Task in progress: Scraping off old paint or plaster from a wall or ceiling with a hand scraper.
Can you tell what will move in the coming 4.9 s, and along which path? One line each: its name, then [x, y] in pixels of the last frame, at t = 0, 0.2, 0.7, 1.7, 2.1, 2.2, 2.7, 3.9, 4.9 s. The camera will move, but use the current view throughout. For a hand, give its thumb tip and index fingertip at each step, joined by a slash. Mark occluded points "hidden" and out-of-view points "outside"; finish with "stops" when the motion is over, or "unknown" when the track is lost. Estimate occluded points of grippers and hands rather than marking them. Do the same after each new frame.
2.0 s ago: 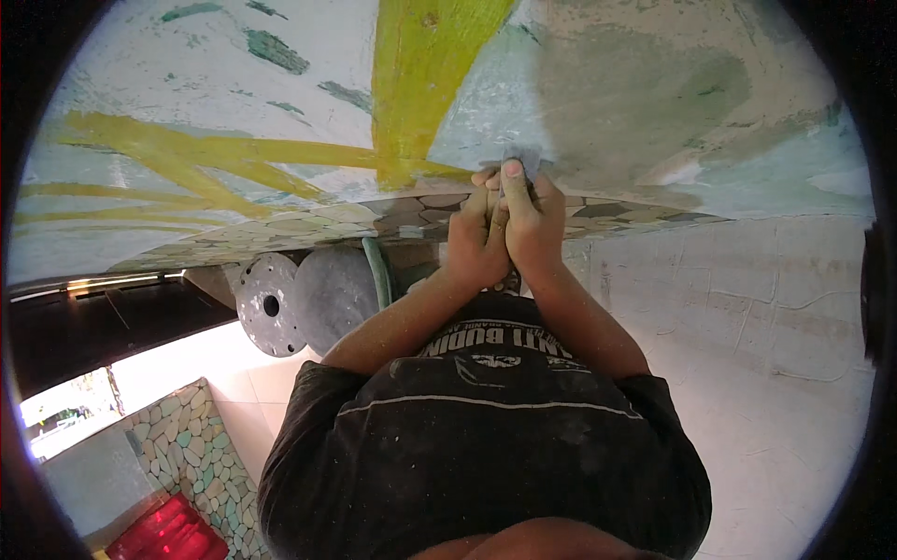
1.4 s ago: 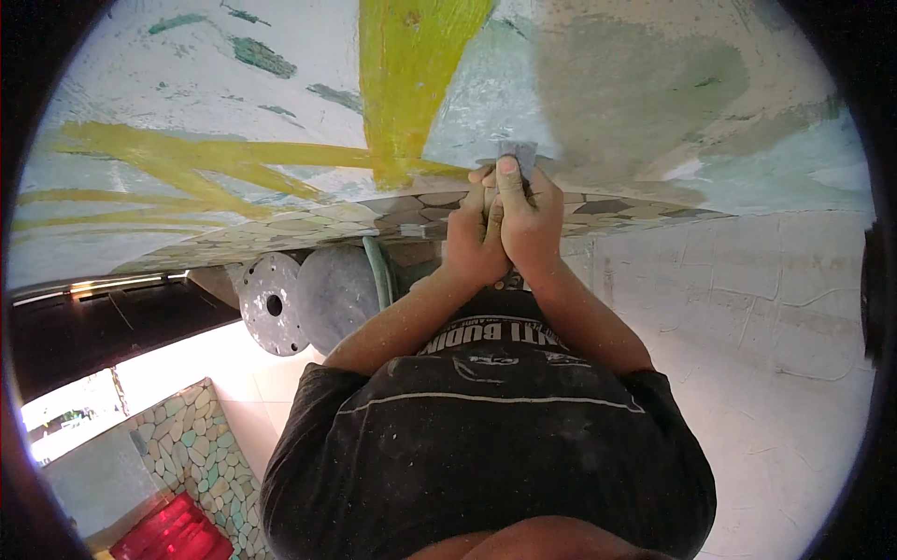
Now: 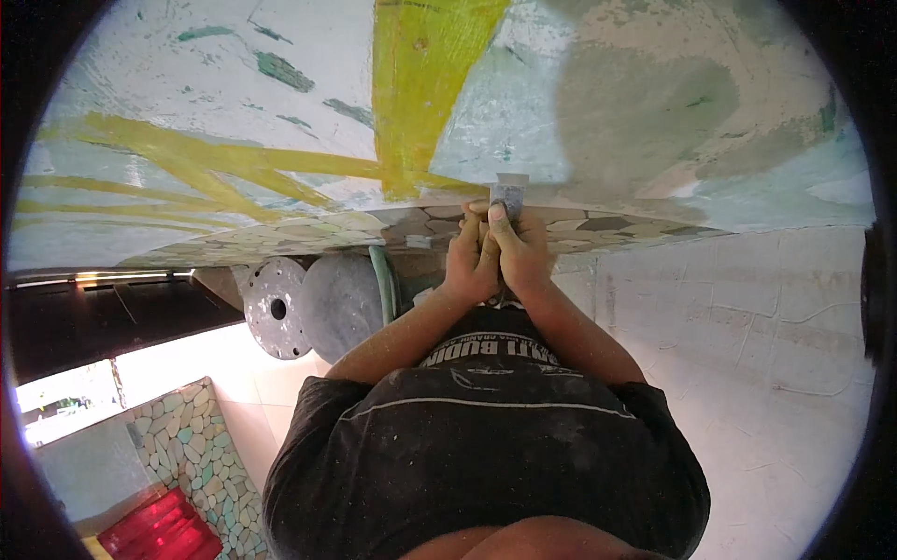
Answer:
metal hand scraper with dark handle: [507, 206] [513, 188] [509, 189] [509, 189] [509, 190] [508, 189] [508, 190] [511, 195] [515, 195]
left hand: [495, 225]/[495, 218] [500, 220]/[499, 199] [496, 216]/[497, 193] [497, 213]/[497, 193] [498, 216]/[497, 195] [496, 215]/[497, 194] [495, 210]/[499, 195] [501, 213]/[505, 201] [499, 209]/[506, 201]
right hand: [499, 203]/[479, 213] [501, 194]/[479, 211] [500, 190]/[484, 210] [495, 186]/[483, 206] [498, 191]/[485, 207] [497, 190]/[484, 205] [497, 183]/[488, 203] [501, 188]/[488, 202] [500, 188]/[496, 202]

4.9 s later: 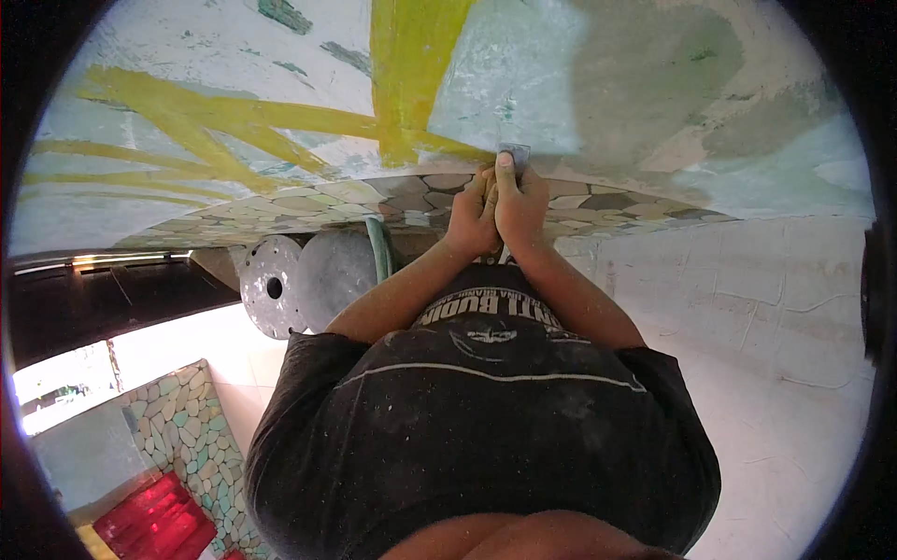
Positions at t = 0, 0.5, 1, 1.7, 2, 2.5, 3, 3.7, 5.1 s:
metal hand scraper with dark handle: [514, 162] [516, 153] [513, 157] [515, 145] [516, 158] [524, 144] [520, 137] [518, 144] [519, 132]
rolled beige sandpaper: [489, 188] [490, 179] [489, 186] [490, 170] [491, 187] [497, 178] [495, 172] [494, 177] [493, 166]
right hand: [499, 154]/[494, 170] [500, 149]/[493, 164] [500, 150]/[494, 169] [503, 142]/[492, 157] [507, 153]/[490, 172] [515, 145]/[495, 148] [508, 136]/[495, 141] [506, 141]/[494, 149] [505, 131]/[493, 143]

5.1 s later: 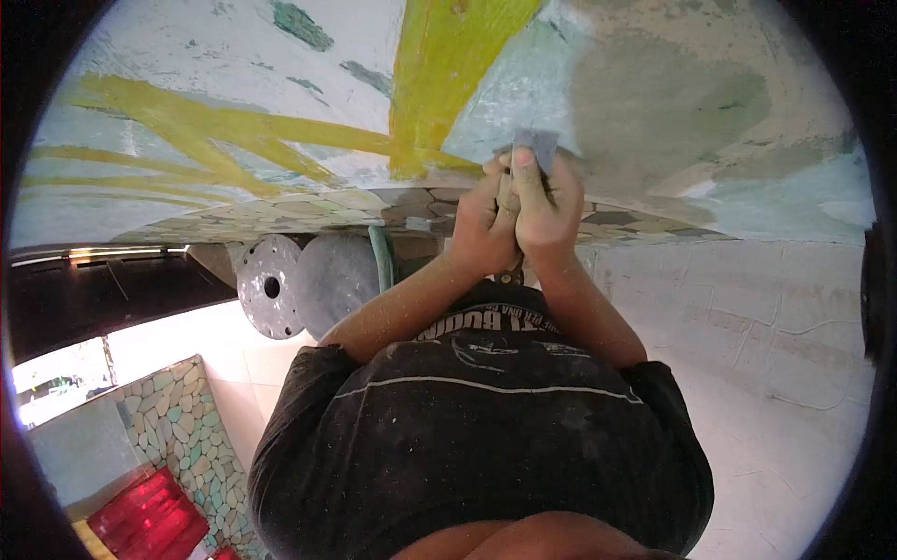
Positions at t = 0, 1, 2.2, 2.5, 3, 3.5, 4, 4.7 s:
left hand: [516, 186]/[521, 191] [518, 186]/[526, 196] [514, 187]/[523, 198] [513, 189]/[524, 198] [512, 193]/[526, 201] [517, 189]/[530, 195] [515, 188]/[527, 192] [507, 166]/[521, 164]

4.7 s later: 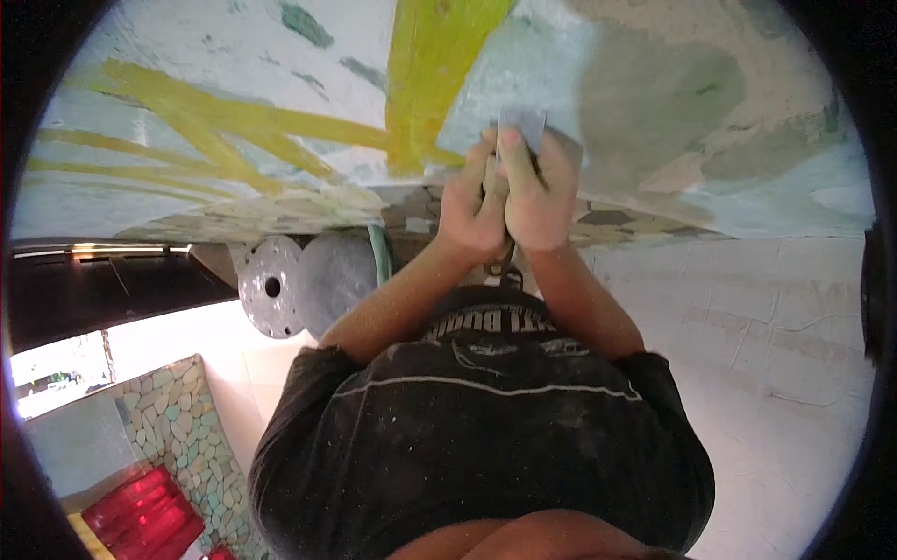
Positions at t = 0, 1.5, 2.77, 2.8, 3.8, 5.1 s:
metal hand scraper with dark handle: [521, 136] [603, 155] [651, 143] stops
rolled beige sandpaper: [493, 172] [489, 158] [501, 157] [500, 163] [500, 151] [497, 156]
left hand: [499, 160]/[514, 159] [499, 179]/[493, 151] [518, 163]/[498, 160] [517, 166]/[498, 163] [514, 159]/[487, 158] [512, 161]/[489, 156]
right hand: [511, 133]/[497, 144] [603, 151]/[597, 137] [635, 134]/[653, 130] [633, 133]/[652, 130] [631, 132]/[655, 135] [631, 128]/[650, 127]

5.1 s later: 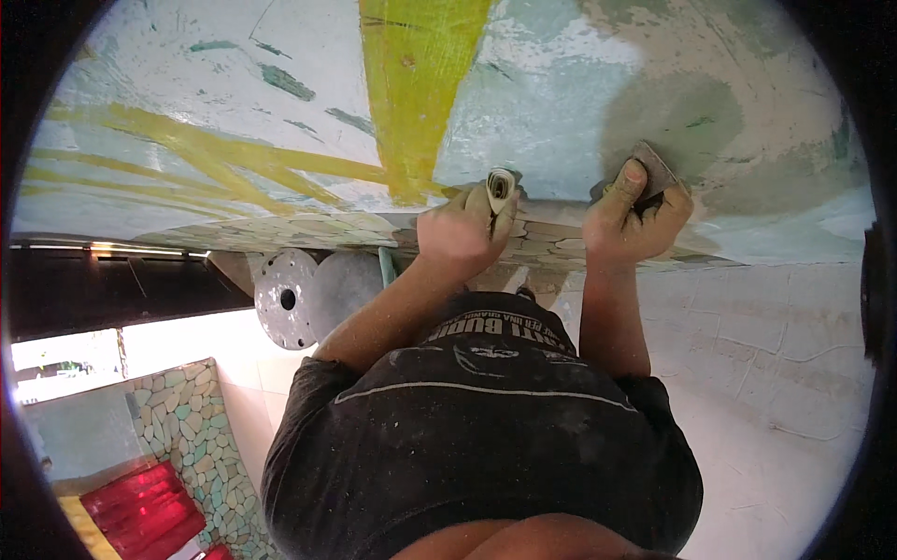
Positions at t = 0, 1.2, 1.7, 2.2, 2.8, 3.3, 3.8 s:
metal hand scraper with dark handle: [646, 174] [652, 175] [589, 189] [518, 189] [511, 197] [481, 196] [484, 184]
rolled beige sandpaper: [499, 190] [487, 143] [490, 211] [475, 198] [479, 221] [457, 228] [457, 212]
left hand: [513, 195]/[491, 190] [518, 170]/[482, 173] [509, 228]/[498, 214] [492, 214]/[487, 188] [486, 238]/[487, 211] [470, 241]/[472, 216] [467, 222]/[465, 199]
right hand: [629, 165]/[650, 162] [635, 163]/[650, 158] [585, 189]/[582, 188] [514, 185]/[516, 190] [509, 194]/[506, 203] [479, 199]/[462, 204] [471, 194]/[460, 202]

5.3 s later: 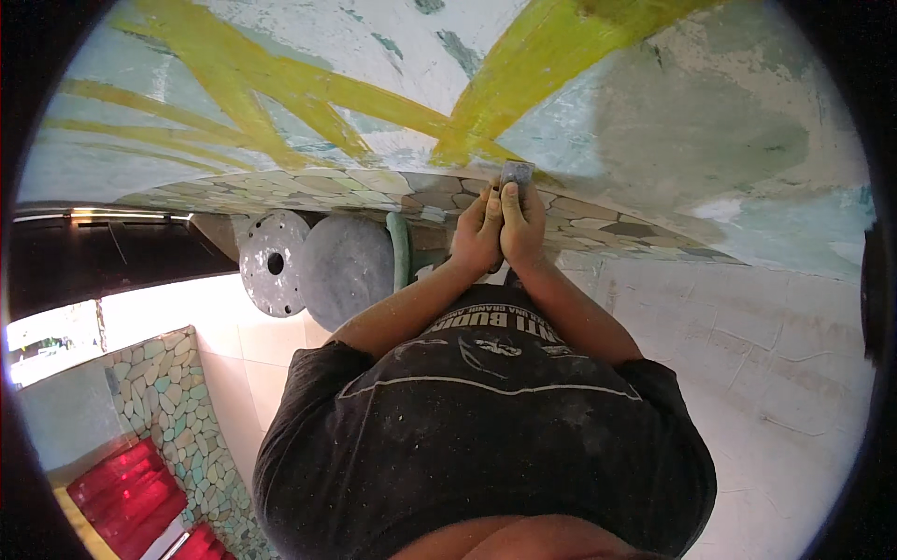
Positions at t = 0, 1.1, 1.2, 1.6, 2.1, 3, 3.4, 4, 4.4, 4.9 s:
metal hand scraper with dark handle: [516, 181] [555, 179] [552, 189] [551, 193] [548, 195] [549, 187] [548, 186] [548, 187] [545, 190] [552, 197]
rolled beige sandpaper: [495, 196] [527, 195] [527, 200] [528, 207] [525, 207] [524, 201] [524, 198] [523, 197] [520, 200] [527, 205]
left hand: [494, 196]/[503, 182] [535, 194]/[541, 197] [533, 197]/[538, 202] stops
right hand: [510, 185]/[494, 187] [549, 180]/[531, 190] [548, 184]/[529, 194] [546, 187]/[529, 199] [543, 193]/[526, 204] [550, 184]/[531, 198] [545, 185]/[527, 198] [545, 184]/[527, 194] [541, 186]/[522, 199] [544, 187]/[529, 198]

